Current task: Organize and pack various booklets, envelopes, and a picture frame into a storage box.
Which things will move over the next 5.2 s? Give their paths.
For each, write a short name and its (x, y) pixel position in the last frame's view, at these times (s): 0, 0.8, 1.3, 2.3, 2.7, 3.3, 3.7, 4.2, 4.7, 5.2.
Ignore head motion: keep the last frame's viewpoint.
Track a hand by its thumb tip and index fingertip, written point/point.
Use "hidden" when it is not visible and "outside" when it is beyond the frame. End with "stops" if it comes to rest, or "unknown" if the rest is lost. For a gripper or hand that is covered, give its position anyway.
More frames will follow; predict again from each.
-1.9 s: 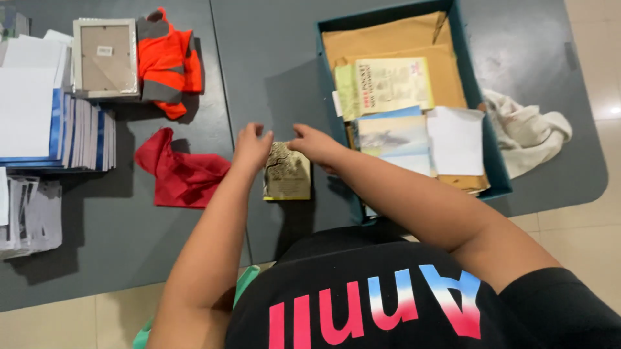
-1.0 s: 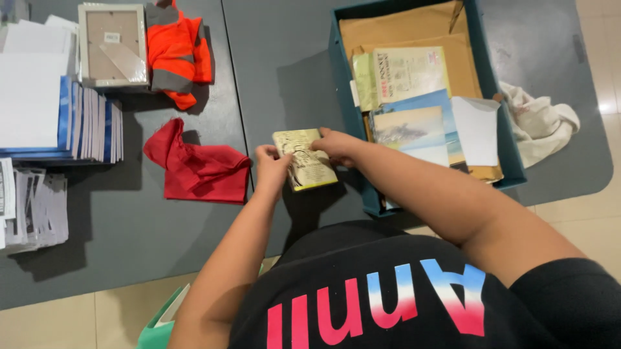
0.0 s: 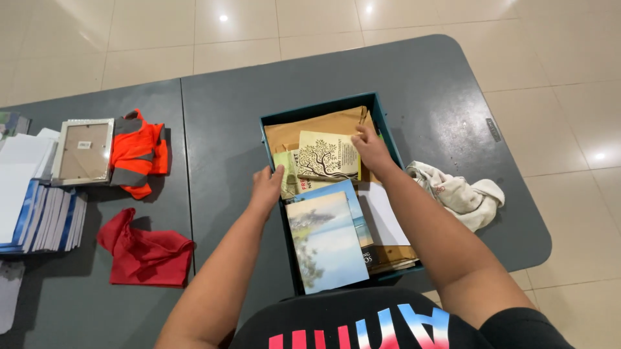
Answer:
yellow tree-cover booklets: (328, 156) (306, 145) (321, 144) (418, 179) (396, 185) (415, 168) stops
yellow-green pocket testament leaflets: (296, 174) (315, 143) (326, 126) hidden hidden hidden hidden hidden hidden hidden
red cloth: (146, 252) (146, 252) (146, 252) (146, 252) (146, 252) (146, 252) (176, 229) (219, 190) (226, 162) (181, 190)
orange safety vest: (139, 153) (139, 153) (139, 153) (139, 153) (139, 153) (139, 153) (139, 153) (139, 153) (159, 107) (240, 130)
left hand: (281, 169)/(269, 167) (295, 168)/(276, 154) (289, 165)/(282, 135) (401, 205)/(396, 171) (359, 202)/(350, 171) (216, 219)/(204, 191) (184, 273)/(187, 266) (172, 187)/(155, 172) (185, 134)/(182, 119) (200, 240)/(201, 230)
right hand: (353, 137)/(356, 127) (331, 135)/(336, 109) (343, 144)/(344, 115) (436, 205)/(456, 180) (368, 214)/(384, 169) (215, 237)/(202, 196) (179, 246)/(163, 218) (235, 213)/(230, 191) (249, 193)/(252, 170) (285, 149)/(281, 126)

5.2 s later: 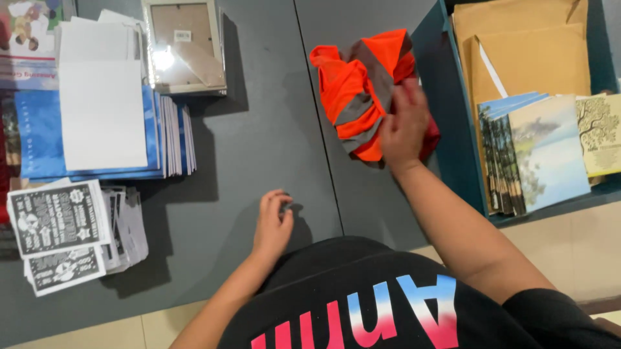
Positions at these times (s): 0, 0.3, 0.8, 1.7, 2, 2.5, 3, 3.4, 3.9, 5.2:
orange safety vest: (362, 92) (341, 106) (290, 159) (273, 166) (272, 160) (309, 185) (312, 153) (309, 149) (305, 150) (290, 165)
left hand: (292, 212)/(292, 202) (284, 199)/(286, 186) (264, 207)/(265, 180) (269, 228)/(259, 206) (254, 226)/(260, 210) (275, 200)/(274, 195) (304, 251)/(329, 208) (296, 238)/(305, 204) (297, 219)/(296, 211) (288, 194)/(285, 183)
right hand: (391, 115)/(398, 88) (299, 199)/(282, 176) (313, 222)/(299, 211) (323, 171)/(319, 158) (337, 172)/(308, 144) (370, 240)/(371, 238) (325, 222)/(313, 210) (364, 207)/(341, 198) (376, 143)/(370, 132) (319, 218)/(308, 198)

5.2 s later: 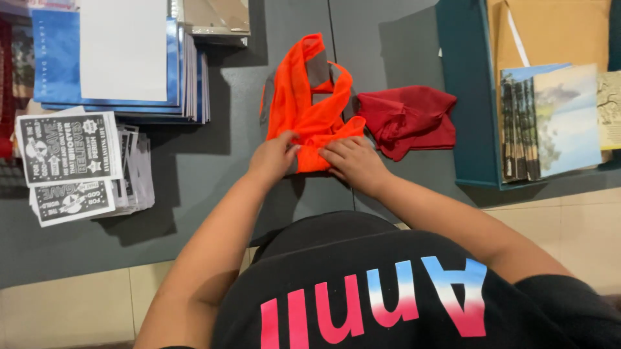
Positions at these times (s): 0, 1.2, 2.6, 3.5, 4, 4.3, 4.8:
orange safety vest: (310, 109) (288, 125) (291, 143) (362, 100) (446, 17) (433, 49) (439, 49)
left hand: (301, 149)/(298, 138) (297, 169)/(302, 158) (279, 152)/(279, 140) (332, 81)/(333, 72) outside (405, 38)/(397, 38) (423, 19)/(411, 20)
right hand: (332, 173)/(322, 152) (309, 120)/(302, 101) (287, 144)/(280, 119) (378, 119)/(365, 78) (457, 25)/outside (448, 35)/(442, 28) (433, 36)/(426, 15)

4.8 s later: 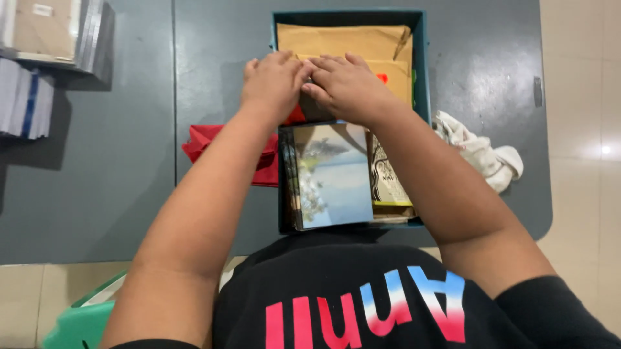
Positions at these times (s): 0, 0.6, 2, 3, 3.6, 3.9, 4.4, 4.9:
orange safety vest: (315, 100) (388, 89) stops
stack of picture frames: (50, 27) (50, 27) (50, 27) outside (72, 21) (83, 57) (122, 109) (95, 150)
left hand: (306, 67)/(301, 65) (276, 87)/(275, 77) (119, 63)/(134, 63) (132, 67)/(124, 53) (133, 77)/(138, 85) (154, 128)/(128, 92) (171, 152)/(152, 112) (147, 150)/(160, 152)
right hand: (307, 87)/(308, 64) (279, 107)/(278, 77) (147, 46)/(166, 43) outside (178, 60)/(181, 62) (175, 103)/(181, 78) (204, 149)/(208, 104) (229, 131)/(222, 128)

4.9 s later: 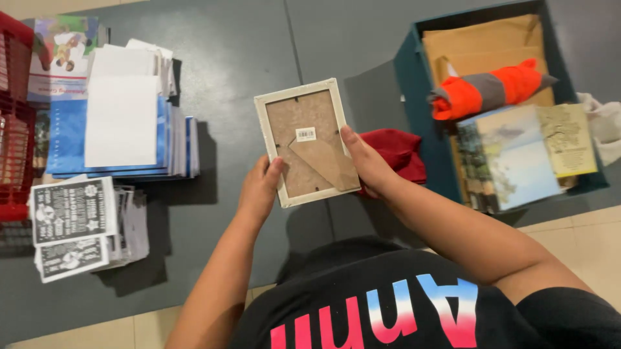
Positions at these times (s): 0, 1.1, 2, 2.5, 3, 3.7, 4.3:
stack of picture frames: (308, 143) (598, 83) (556, 5) (517, 13) (562, 0) stops
white rag: (604, 128) (604, 128) (604, 128) (604, 128) (489, 129) (568, 86) (581, 68)
teal storage box: (500, 107) (500, 107) (500, 107) (500, 107) (500, 107) (500, 107) (373, 91)
left hand: (279, 159)/(278, 163) (534, 106)/(490, 116) (503, 26)/(491, 44) (479, 29)/(446, 50) (466, 17)/(451, 20) (521, 56)/(510, 33) (346, 92)/(321, 80)
right hand: (349, 130)/(329, 133) (614, 90)/(563, 94) (570, 10)/(544, 15) (527, 18)/(506, 24) (458, 150)/(450, 113) (473, 120)/(482, 79) (467, 78)/(468, 55)

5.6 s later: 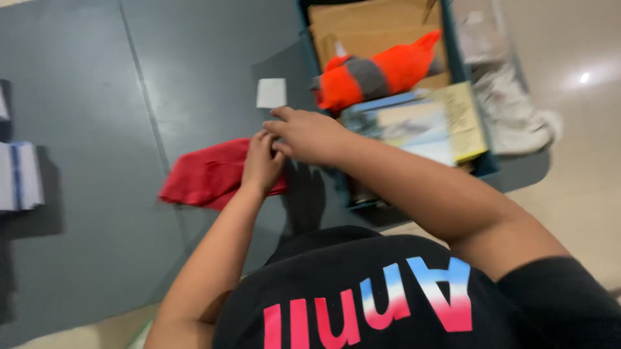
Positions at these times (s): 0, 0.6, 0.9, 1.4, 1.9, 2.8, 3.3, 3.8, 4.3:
red cloth: (215, 174) (245, 161) (231, 176) (231, 176) (231, 176) (210, 214) (197, 173) (158, 137) (158, 137)
small white paper slip: (272, 93) (287, 100) (282, 121) hidden hidden (444, 158) (444, 158) hidden hidden
left hand: (281, 152)/(275, 135) (253, 145)/(251, 134) (281, 129)/(285, 123) (339, 146)/(344, 137) (325, 154)/(327, 137) (202, 222)/(191, 207) (175, 215)/(155, 196) (26, 209)/(54, 192) (39, 196)/(62, 188)
right hand: (277, 148)/(268, 127) (286, 106)/(291, 100) (290, 132)/(282, 105) (352, 162)/(351, 145) (343, 172)/(340, 153) (245, 236)/(224, 219) (218, 192)/(196, 172) (72, 106)/(84, 94) (64, 137)/(66, 123)

